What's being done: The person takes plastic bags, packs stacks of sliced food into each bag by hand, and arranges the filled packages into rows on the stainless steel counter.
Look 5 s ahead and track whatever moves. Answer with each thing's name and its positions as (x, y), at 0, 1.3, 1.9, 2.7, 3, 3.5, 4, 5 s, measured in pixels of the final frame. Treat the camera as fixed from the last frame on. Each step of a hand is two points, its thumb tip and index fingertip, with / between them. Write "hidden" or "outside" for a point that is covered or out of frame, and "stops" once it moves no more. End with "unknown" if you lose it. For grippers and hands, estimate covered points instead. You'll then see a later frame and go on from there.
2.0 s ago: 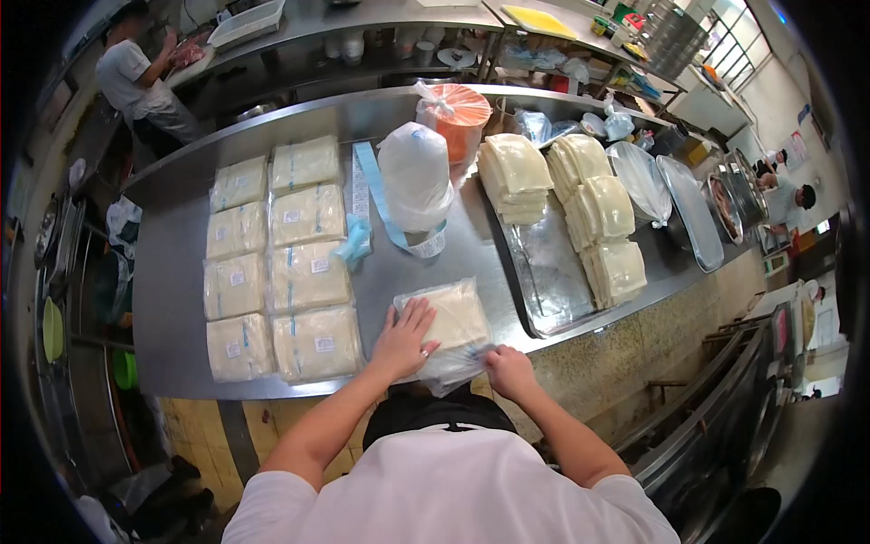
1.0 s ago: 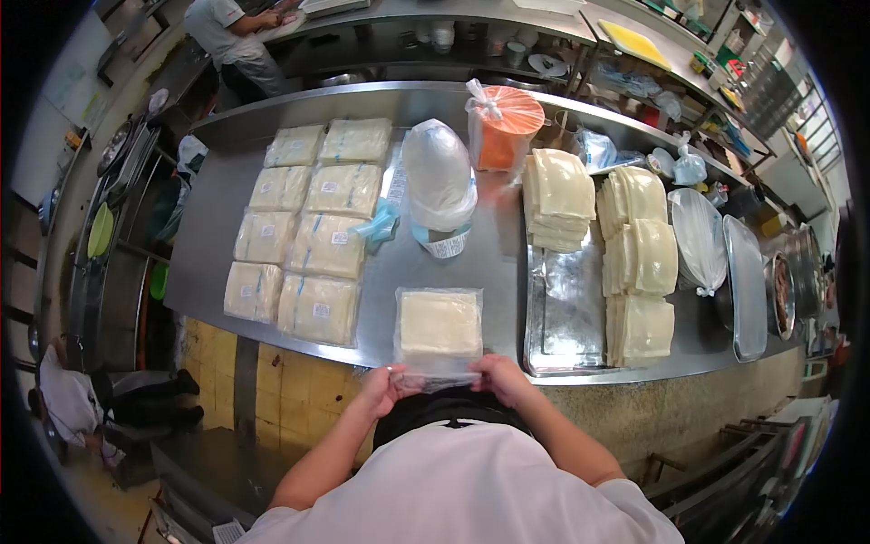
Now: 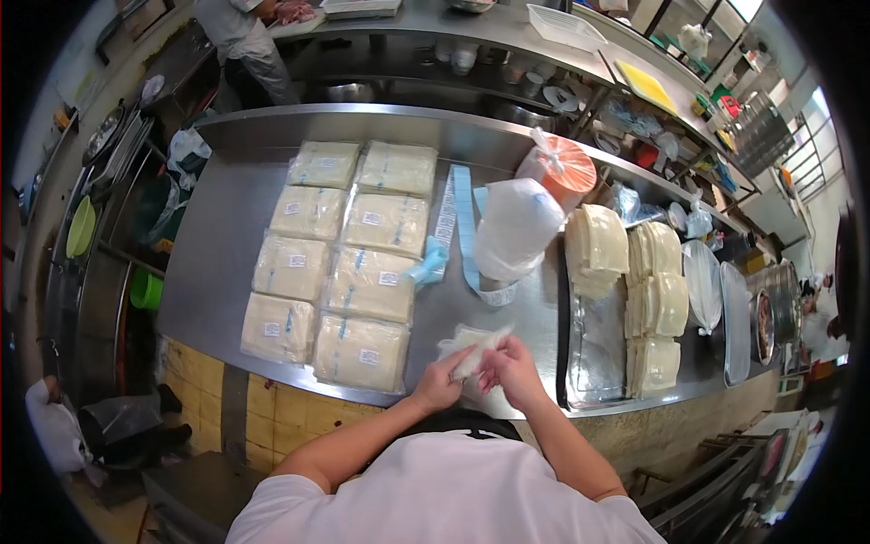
bagged stack of pale food sheets: (478, 351) (390, 222) stops
clear plastic bag: hidden hidden (501, 208) (597, 225) (570, 350) (576, 386) (580, 418) (571, 372)
stack of pale food sheets: (658, 364) (658, 364) (658, 364) (658, 364) (658, 364) (658, 364) (658, 364) (571, 421)
left hand: (471, 375)/(469, 350) (362, 226)/(351, 231) (390, 295)/(387, 277) (483, 317)/(489, 303) (548, 344)/(554, 340) (576, 373)/(581, 350) (580, 396)/(586, 383) (574, 360)/(570, 351)
right hand: (486, 351)/(486, 347) (417, 224)/(427, 218) (515, 172)/(529, 165) (679, 211)/(659, 211) (645, 351)/(632, 354) (662, 388)/(671, 362) (663, 382)/(663, 364) (603, 434)/(586, 408)

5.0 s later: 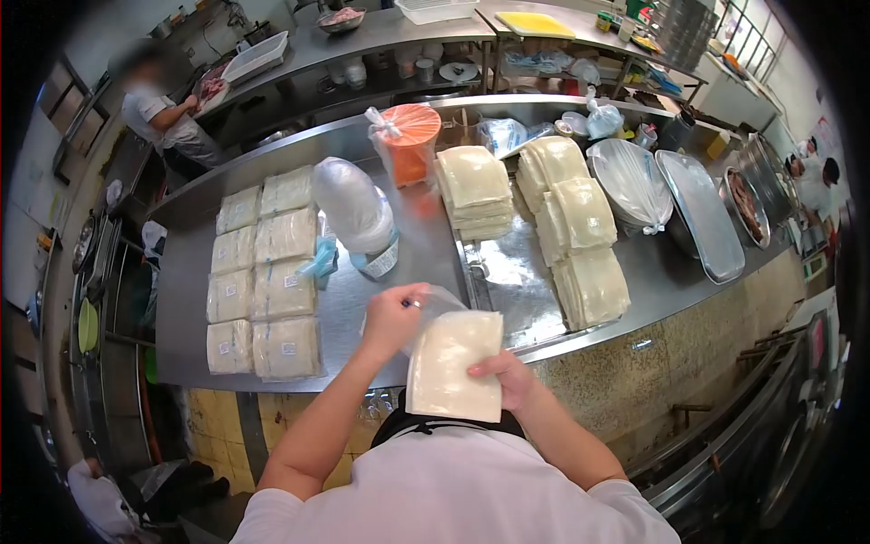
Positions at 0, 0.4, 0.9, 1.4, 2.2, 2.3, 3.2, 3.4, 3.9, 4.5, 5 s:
clear plastic bag: (428, 310) (386, 321) (337, 349) (389, 327) (375, 344) (376, 348) (382, 349) (397, 341) (378, 338) (398, 354) (384, 349)
stack of pale food sheets: (455, 364) (440, 347) (395, 377) (430, 336) (404, 345) (400, 346) (394, 345) (409, 333) (384, 326) (400, 344) (390, 339)
left hand: (422, 297)/(421, 290) (384, 367)/(383, 349) (393, 330)/(398, 318) (392, 364)/(385, 362) (431, 338)/(427, 334) (435, 340)/(431, 337) (438, 368)/(436, 360) (408, 395)/(402, 378) (402, 404)/(397, 407) (361, 369)/(366, 369) (353, 357)/(357, 368)
right hand: (475, 371)/(453, 345) (436, 354)/(434, 329) (376, 387)/(381, 357) (420, 346)/(416, 326) (427, 334)/(400, 341) (430, 337)/(404, 343) (415, 358)/(415, 351) (417, 342)/(408, 343) (385, 324)/(380, 316) (421, 334)/(390, 332) (397, 320)/(381, 315)

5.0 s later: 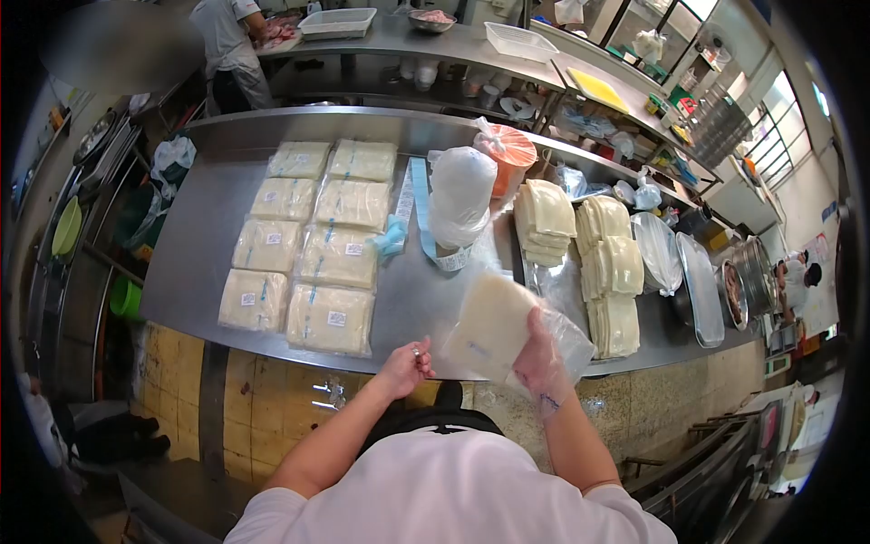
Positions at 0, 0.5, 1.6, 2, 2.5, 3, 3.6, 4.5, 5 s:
clear plastic bag: (506, 333) (462, 330) (482, 341) (489, 343) (476, 330) (467, 334) (471, 330) (420, 291) (337, 251)
stack of pale food sheets: (492, 328) (462, 324) (479, 331) (482, 329) (472, 323) (464, 328) (471, 330) (420, 291) (337, 251)
left hand: (424, 341)/(424, 353) (470, 377)/(459, 359) (485, 292)/(478, 287) (485, 280)/(477, 277) (492, 388)/(491, 376) (471, 375)/(472, 387) (503, 369)/(502, 360) (384, 285)/(410, 275) (306, 253)/(306, 250)
right hand: (537, 308)/(502, 303) (447, 365)/(455, 327) (476, 366)/(486, 337) (533, 374)/(538, 356) (529, 353)/(523, 339) (499, 339)/(510, 328) (505, 330)/(497, 330) (444, 297)/(437, 293) (352, 250)/(357, 247)

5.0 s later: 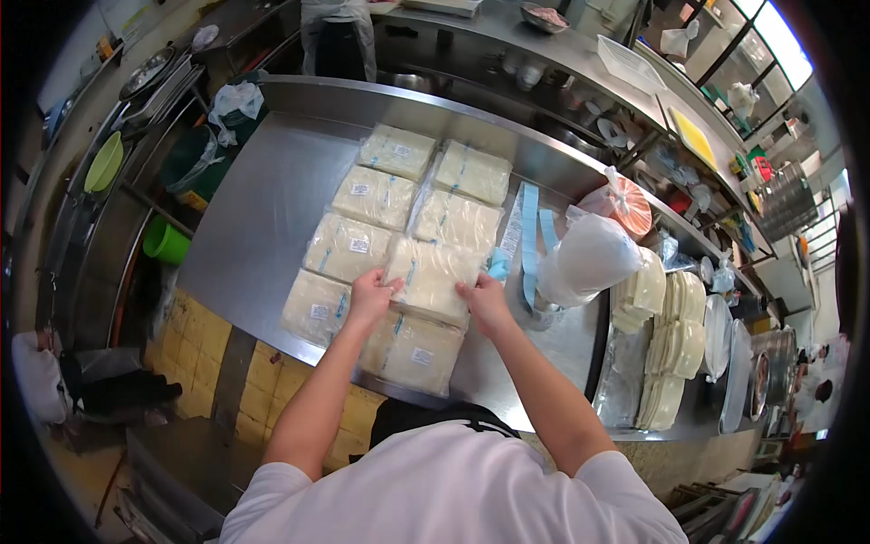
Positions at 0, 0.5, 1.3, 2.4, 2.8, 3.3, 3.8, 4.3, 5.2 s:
clear plastic bag: hidden hidden (601, 232) (604, 438) (607, 459) (594, 430) (624, 382) (638, 389) (604, 377)
stack of pale food sheets: (662, 403) (662, 403) (662, 403) (662, 403) (662, 403) (669, 402) (692, 422) (626, 420) (583, 406)
left hand: (401, 280)/(400, 274) (408, 283)/(395, 268) (474, 343)/(465, 288) (620, 420)/(618, 410) (621, 451)/(614, 442) (611, 411)/(601, 409) (640, 357)/(629, 355) (638, 406)/(644, 395) (620, 392)/(631, 381)
right hand: (455, 288)/(459, 283) (467, 298)/(478, 293) (632, 213)/(633, 216) (660, 401)/(682, 394) (663, 401)/(677, 390) (678, 401)/(677, 395) (709, 435)/(709, 409) (651, 429)/(638, 408) (587, 422)/(597, 393)

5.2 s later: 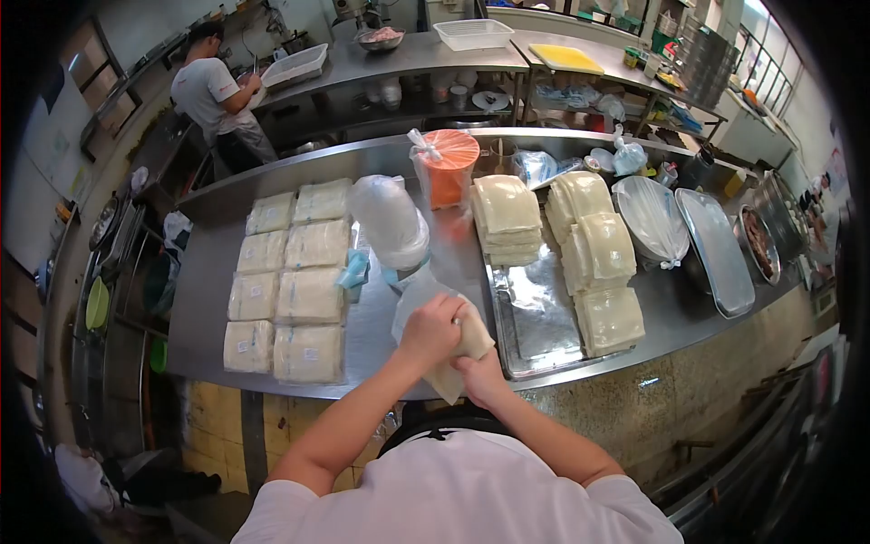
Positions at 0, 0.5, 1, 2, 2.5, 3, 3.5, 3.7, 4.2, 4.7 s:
clear plastic bag: (419, 307) (420, 331) (417, 321) (402, 345) (410, 342) (396, 343) (398, 359) (400, 359) (432, 374) (420, 349)
stack of pale food sheets: (459, 351) (449, 351) (439, 333) (418, 348) (417, 342) (411, 340) (409, 351) (412, 351) (427, 364) (424, 340)
left hand: (456, 318)/(464, 301) (417, 368)/(409, 368) (424, 372)/(416, 373) (464, 362)/(469, 359) (411, 393)/(406, 389) (396, 403)/(393, 403) (403, 423)/(401, 422) (408, 428)/(404, 429) (382, 371)/(389, 379) (398, 379)/(391, 369)
right hand: (449, 363)/(455, 331) (448, 356)/(443, 337) (447, 335)/(443, 323) (435, 348)/(420, 345) (423, 341)/(418, 333) (413, 336)/(409, 328) (428, 358)/(410, 359) (415, 361)/(415, 353) (449, 356)/(423, 352) (413, 382)/(410, 346)

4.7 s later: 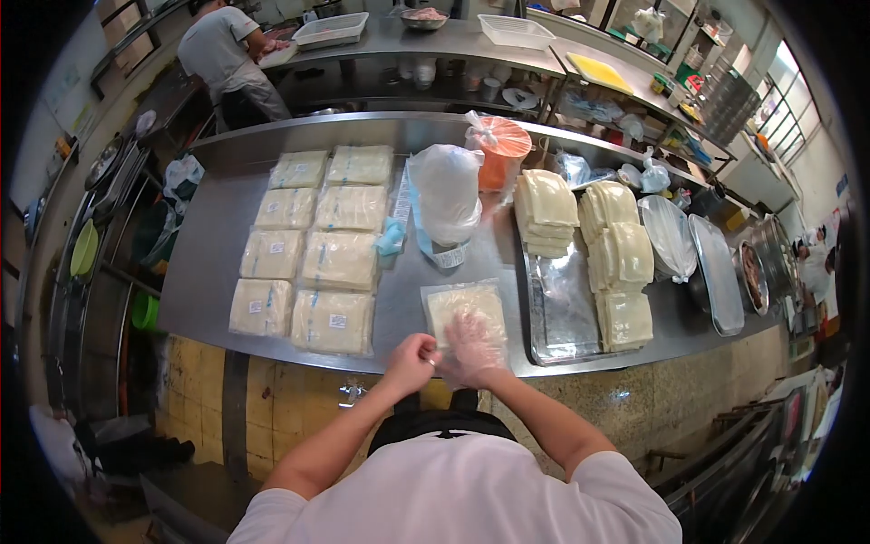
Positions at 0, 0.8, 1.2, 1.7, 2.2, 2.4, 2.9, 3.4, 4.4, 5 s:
clear plastic bag: (464, 325) (461, 325) (466, 331) (466, 332) (468, 317) (466, 316) (432, 299) (343, 310) (286, 282) (328, 317)
stack of pale food sheets: (464, 317) (461, 313) (464, 314) (466, 319) (468, 317) (466, 316) (432, 299) (343, 310) (286, 282) (328, 317)
left hand: (441, 354)/(432, 343) (458, 377)/(454, 356) (466, 351)/(462, 338) (440, 364)/(429, 372) (491, 358)/(485, 347) (483, 359)/(480, 322) (439, 322)/(430, 304) (306, 312)/(333, 299) (248, 295)/(273, 278) (300, 320)/(302, 318)
right hand: (450, 359)/(451, 322) (492, 378)/(496, 361) (495, 346)/(493, 325) (502, 356)/(511, 360) (503, 316)/(500, 311) (493, 322)/(509, 307) (433, 288)/(432, 290) (359, 307)/(364, 302) (321, 249)/(321, 256) (351, 320)/(355, 316)

